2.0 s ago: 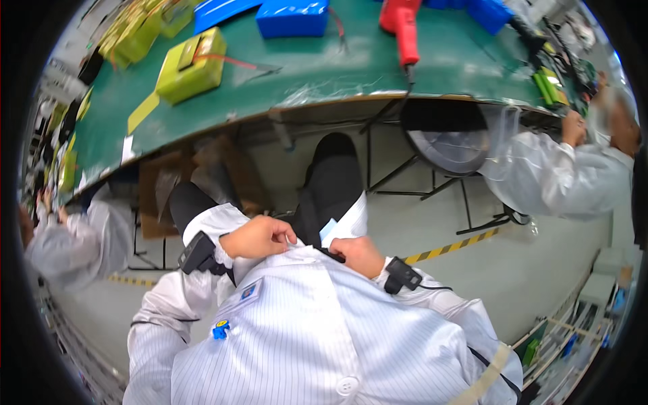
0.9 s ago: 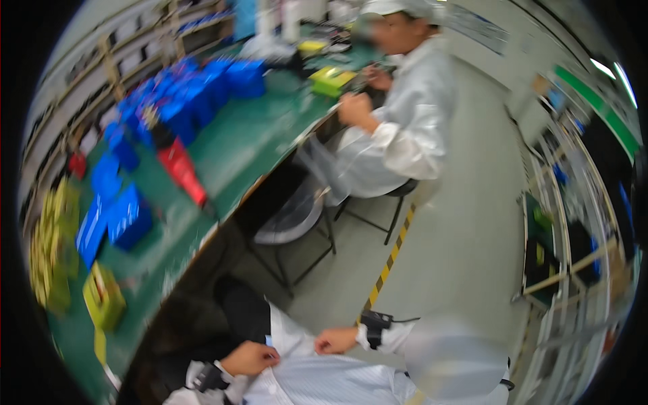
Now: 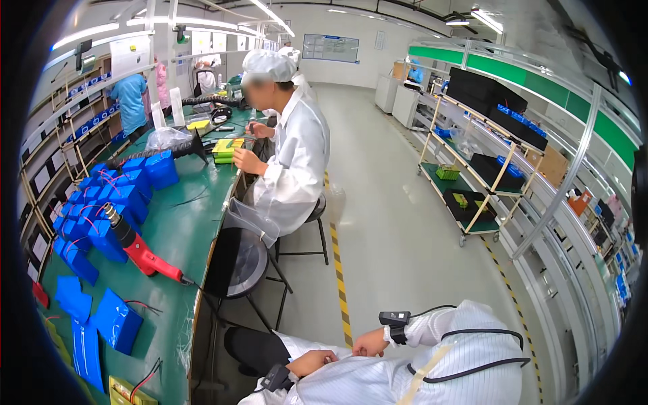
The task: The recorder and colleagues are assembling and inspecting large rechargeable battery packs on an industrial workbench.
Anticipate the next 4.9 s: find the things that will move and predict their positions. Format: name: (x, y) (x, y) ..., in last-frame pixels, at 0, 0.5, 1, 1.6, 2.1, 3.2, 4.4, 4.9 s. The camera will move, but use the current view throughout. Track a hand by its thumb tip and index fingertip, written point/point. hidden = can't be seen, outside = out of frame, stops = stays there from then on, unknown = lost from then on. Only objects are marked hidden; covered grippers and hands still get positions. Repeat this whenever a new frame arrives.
left hand: (334, 368)/(336, 361) (342, 367)/(339, 365) (340, 346)/(343, 342) (399, 345)/(426, 308) (436, 354)/(458, 323) (385, 350)/(390, 347) (377, 342)/(383, 337) (384, 351)/(392, 336)
right hand: (367, 362)/(356, 361) (360, 363)/(361, 362) (325, 355)/(322, 354) (317, 356)/(314, 349) (333, 322)/(334, 319) (345, 244)/(347, 242) (348, 259)/(349, 256) (354, 258)/(355, 256)

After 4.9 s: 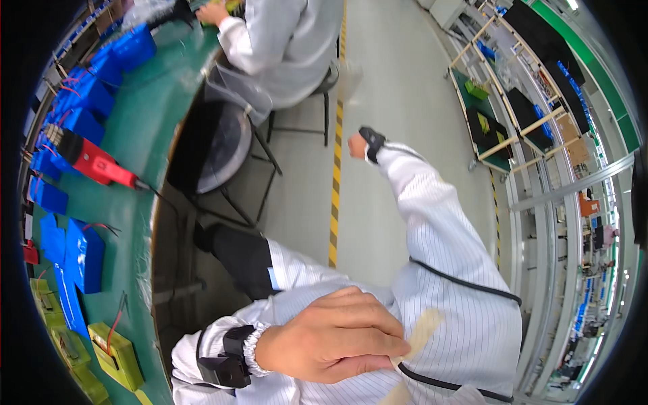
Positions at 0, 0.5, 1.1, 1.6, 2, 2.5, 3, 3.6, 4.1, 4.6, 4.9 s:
left hand: (385, 358)/(400, 341) (407, 366)/(419, 337) (297, 283)/(302, 263) (206, 268)/(191, 247) (177, 203)/(190, 167) (239, 282)/(203, 179) (284, 301)/(257, 234) (206, 310)/(175, 283) (231, 302)/(211, 287) (235, 304)/(198, 296) (240, 309)/(204, 303)
right hand: (350, 153)/(352, 151) (339, 158)/(340, 155) (246, 172)/(249, 169) (122, 120)/(126, 115) (107, 176)/(107, 168) (112, 241)/(110, 233) (165, 315)/(161, 308) (189, 319)/(185, 308) (182, 323)/(182, 312) (197, 310)/(191, 306) (192, 311)/(187, 305)

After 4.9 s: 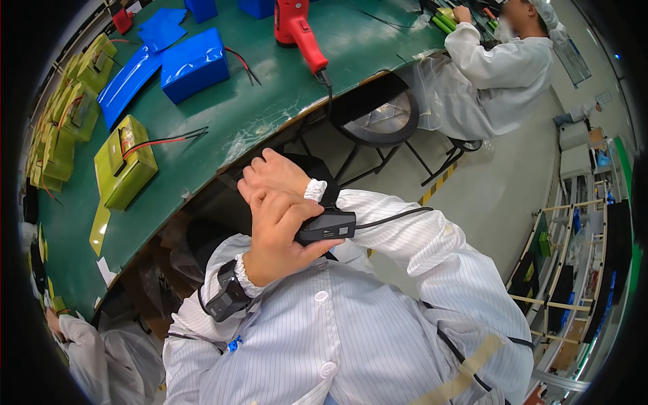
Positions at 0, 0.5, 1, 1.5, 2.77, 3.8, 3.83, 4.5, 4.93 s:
left hand: (334, 244)/(319, 211) (271, 213)/(238, 159) (334, 197)/(325, 194) (334, 207)/(313, 184) (319, 219)/(317, 183) (331, 212)/(341, 176) (334, 208)/(340, 175) (222, 69)/(217, 63) (240, 64)/(238, 63)
right hand: (257, 199)/(258, 191) (231, 192)/(234, 189) (230, 100)/(230, 114) (249, 75)/(246, 91) (242, 156)/(245, 151) (237, 155)/(245, 153) (243, 151)/(251, 148) (195, 163)/(170, 121) (196, 172)/(164, 159)

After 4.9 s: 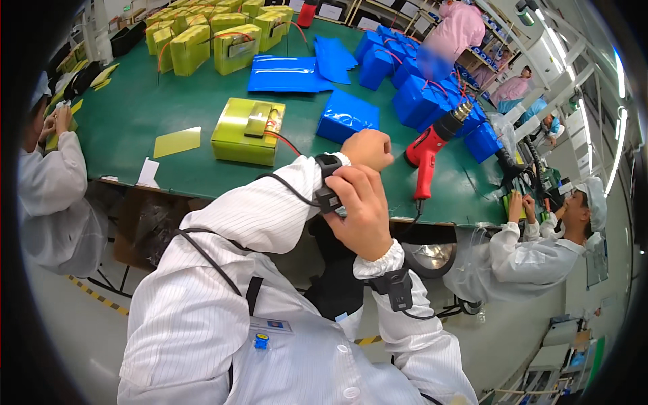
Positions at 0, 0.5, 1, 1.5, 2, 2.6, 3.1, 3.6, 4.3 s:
left hand: (386, 156)/(383, 152) (376, 131)/(380, 129) (329, 60)/(326, 59) (293, 41)/(285, 41) (247, 2)/(262, 4) (333, 28)/(343, 40) (323, 68)/(315, 68) (309, 72)/(309, 77) (395, 158)/(408, 165)
right hand: (328, 203)/(329, 179) (328, 196)/(330, 157) (269, 158)/(276, 126) (239, 342)/(207, 325) (209, 250)/(199, 190) (286, 189)/(301, 174) (236, 368)/(210, 349) (334, 184)/(336, 173) (350, 116)/(354, 118)

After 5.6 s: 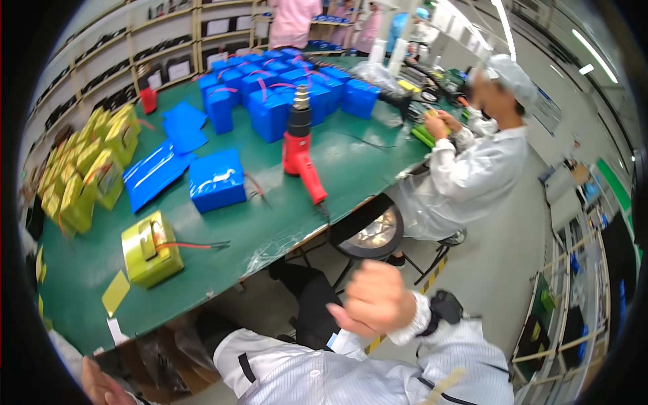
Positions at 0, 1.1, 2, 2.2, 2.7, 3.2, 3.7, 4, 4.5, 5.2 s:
left hand: (114, 401)/(100, 373) outside (257, 283)/(261, 244) (147, 249)/(140, 232) (134, 272)/(128, 260) (140, 279)/(132, 266) (139, 273)/(132, 261) (129, 272)/(128, 263) (120, 272)/(117, 267) (147, 264)/(137, 256)
right hand: (333, 305)/(370, 310) (252, 195)/(257, 195) (272, 212)/(278, 211) (277, 217)/(283, 218) (279, 221)/(288, 225) (285, 223)/(293, 226) (286, 220)/(294, 223) (285, 219)/(293, 224) (282, 216)/(290, 220) (291, 206)/(302, 213)

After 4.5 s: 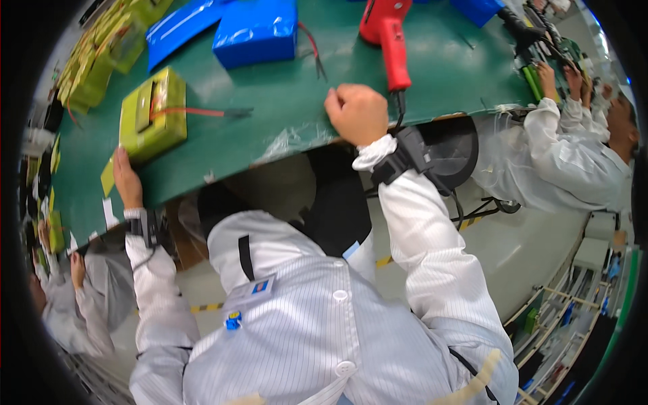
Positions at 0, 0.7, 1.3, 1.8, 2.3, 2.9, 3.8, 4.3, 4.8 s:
yellow battery pack with red and black wires: (153, 115) (157, 116) (161, 117) (161, 117) (160, 120) (150, 115) (150, 114) (158, 99) (158, 99)
left hand: (121, 152)/(121, 145) (145, 141)/(138, 132) (140, 162)/(135, 154) (125, 150)/(106, 143) (140, 97)/(147, 91) (182, 137)/(172, 109) (174, 128)/(175, 108) (149, 126)/(150, 83) (250, 73)/(239, 34)
right hand: (331, 94)/(340, 103) (348, 86)/(360, 98) (364, 94)/(378, 108) (339, 100)/(353, 110) (254, 52)/(260, 11) (271, 35)/(282, 16) (305, 17)/(306, 23) (308, 19)/(303, 20) (295, 24)/(294, 10)

